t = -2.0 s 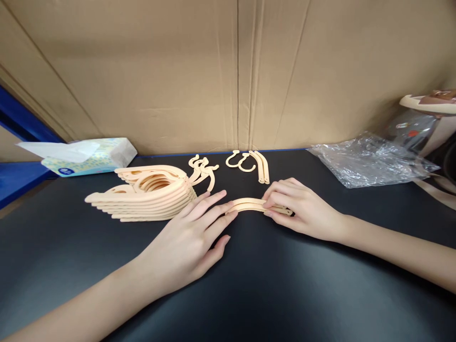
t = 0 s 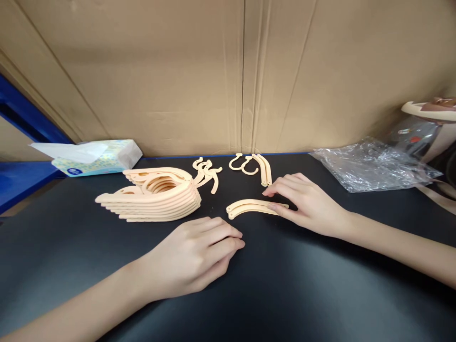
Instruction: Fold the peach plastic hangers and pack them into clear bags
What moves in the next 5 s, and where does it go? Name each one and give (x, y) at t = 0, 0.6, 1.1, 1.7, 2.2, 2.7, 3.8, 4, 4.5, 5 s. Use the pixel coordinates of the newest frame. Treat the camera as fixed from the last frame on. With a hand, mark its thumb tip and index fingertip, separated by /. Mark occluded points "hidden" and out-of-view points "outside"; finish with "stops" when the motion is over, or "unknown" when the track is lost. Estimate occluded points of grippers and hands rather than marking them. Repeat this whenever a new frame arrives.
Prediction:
peach curved hanger arm: (258, 209) (258, 209) (258, 209) (268, 219) (264, 210) (259, 202) stops
peach curved hanger arm: (256, 202) (256, 202) (256, 202) (265, 211) (262, 204) (257, 196) stops
peach hanger hook: (234, 162) (232, 163) (228, 165) (254, 242) (259, 277) (245, 254) (247, 260) stops
left hand: (233, 250)/(245, 248) (233, 250)/(245, 249) (232, 251)/(244, 251) (229, 245)/(237, 250) (234, 243)/(248, 220) (233, 239)/(243, 206) (237, 260)/(239, 263) (236, 260)/(238, 264) (236, 257)/(241, 263) (237, 256)/(242, 263)
right hand: (269, 204)/(267, 200) (234, 169)/(235, 167) (234, 169)/(237, 172) (276, 264)/(283, 258) (282, 327)/(287, 319) (262, 265)/(265, 265) (267, 260)/(270, 266) (267, 260)/(271, 267) stops

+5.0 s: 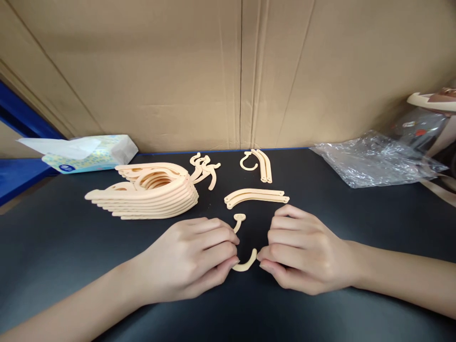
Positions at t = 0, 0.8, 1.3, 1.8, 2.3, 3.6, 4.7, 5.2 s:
peach S-shaped hanger clip: (211, 172) (211, 172) (211, 172) (210, 170) (212, 165) (285, 221) stops
left hand: (233, 255)/(239, 261) (234, 257)/(236, 261) (232, 258)/(233, 265) (233, 260)/(233, 263) (232, 258)/(234, 263) (233, 254)/(237, 260) (230, 248)/(233, 253) (229, 248)/(232, 251)
right hand: (263, 257)/(271, 266) (239, 190)/(247, 190) (216, 160)/(210, 159) (209, 156)/(204, 159) (217, 149)/(220, 152) (311, 215)/(309, 219) (306, 219)/(303, 220) (307, 219)/(300, 219)

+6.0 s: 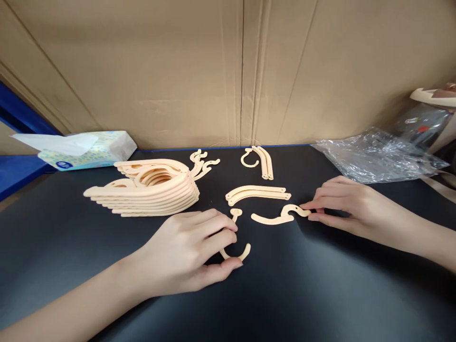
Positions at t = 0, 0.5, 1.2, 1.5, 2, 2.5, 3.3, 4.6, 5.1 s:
peach S-shaped hanger clip: (204, 170) (204, 170) (203, 169) (204, 169) (235, 164) (286, 201) (283, 202) (273, 235) (281, 221)
left hand: (238, 255)/(235, 246) (240, 257)/(235, 246) (241, 258)/(235, 247) (239, 258)/(233, 249) (222, 234)/(237, 236) (218, 226)/(236, 237) (219, 223)/(234, 234) (240, 245)/(241, 244) (228, 229)/(236, 226)
right hand: (310, 216)/(300, 213) (303, 198)/(292, 199) (214, 164)/(216, 161) (215, 161)/(220, 165) (254, 149)/(257, 154) (311, 189)/(311, 196) (313, 205)/(314, 223) (298, 226)/(299, 228) (299, 213)/(301, 216)

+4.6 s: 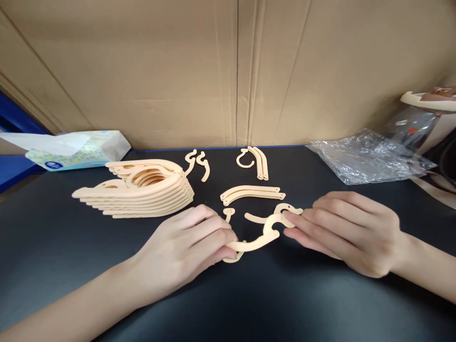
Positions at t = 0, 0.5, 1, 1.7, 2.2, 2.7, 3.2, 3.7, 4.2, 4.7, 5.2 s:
peach S-shaped hanger clip: (262, 219) (262, 219) (262, 219) (272, 215) (272, 214) (272, 214) (272, 214) (272, 214) (272, 214) (261, 225) (259, 225)
peach S-shaped hanger clip: (266, 236) (274, 222) (276, 218) (276, 221) (276, 220) (276, 219) (277, 220) (277, 221) (278, 225) (268, 233) (265, 235)
left hand: (233, 246)/(235, 245) (221, 230)/(230, 227) unknown
right hand: (292, 226)/(292, 229) (293, 213)/(295, 216) (294, 211)/(302, 216) (293, 213)/(299, 214) (295, 211)/(297, 213) (297, 209)/(299, 214) (288, 216)/(288, 208) (288, 211)/(288, 208) (287, 213)/(290, 209) (279, 222)/(290, 224) (275, 224)/(284, 221)

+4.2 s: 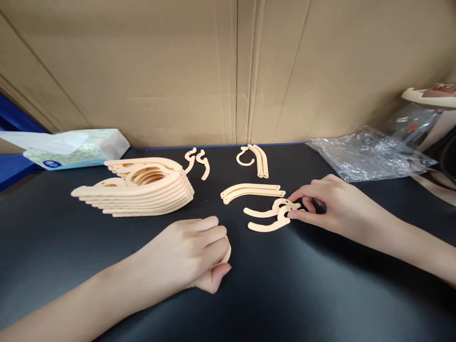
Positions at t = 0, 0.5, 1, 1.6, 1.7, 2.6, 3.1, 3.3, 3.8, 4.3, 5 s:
peach hanger hook: (227, 254) (230, 247) (229, 245) (236, 243) (237, 241) (230, 229) (248, 242) (253, 240) (249, 180) (248, 200) (271, 197)
peach S-shaped hanger clip: (271, 212) (261, 222) (260, 223) (261, 229) (261, 229) (255, 243) stops
peach S-shaped hanger clip: (279, 222) (268, 230) (266, 233) (265, 235) (265, 235) (261, 252) stops
left hand: (219, 248)/(211, 268) (222, 248)/(212, 267) (226, 252)/(219, 267) (233, 253)/(220, 256) (232, 248)/(221, 248) (217, 229)/(218, 230) (231, 249)/(231, 248) (247, 240)/(242, 242) (239, 201)/(237, 204) (230, 191)/(232, 194) (241, 211)/(250, 207)
right hand: (288, 211)/(291, 207) (279, 219)/(291, 222) (276, 222)/(285, 219) (273, 227)/(281, 227) (274, 226)/(281, 227) (269, 242)/(277, 232) (266, 214)/(244, 191) (252, 206)/(234, 195) (263, 184)/(264, 184) (263, 200)/(263, 205) (260, 212)/(256, 203)

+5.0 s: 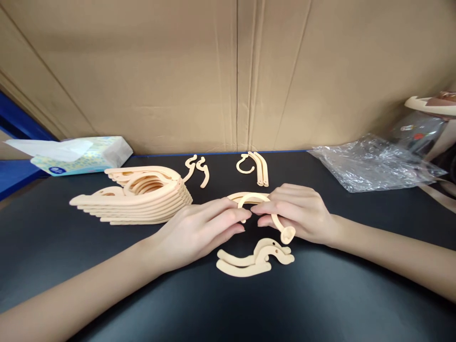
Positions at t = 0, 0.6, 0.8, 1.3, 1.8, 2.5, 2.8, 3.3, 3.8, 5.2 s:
peach curved hanger arm: (251, 200) (251, 200) (251, 200) (251, 200) (250, 200) (263, 204) (266, 221) (267, 222) (250, 250) (234, 222)
peach hanger hook: (269, 209) (260, 214) (259, 213) (264, 171) (270, 161) (269, 160) (268, 161) (266, 160) (267, 162) (260, 177)
left hand: (238, 223)/(248, 219) (235, 217)/(235, 216) (234, 215)/(236, 214) (232, 211)/(236, 210) (232, 209)/(224, 208) (224, 198)/(222, 202) (229, 204)/(227, 207) (235, 208)/(232, 211) (232, 193)/(238, 205) (233, 225)/(230, 235)
right hand: (258, 225)/(254, 215) (255, 262)/(252, 217) (254, 260)/(251, 218) (253, 207)/(258, 193) (256, 195)/(256, 190) (257, 193)/(257, 188) (256, 195)/(255, 194) (257, 194)/(256, 194) (255, 198)/(253, 193) (252, 209)/(246, 208)

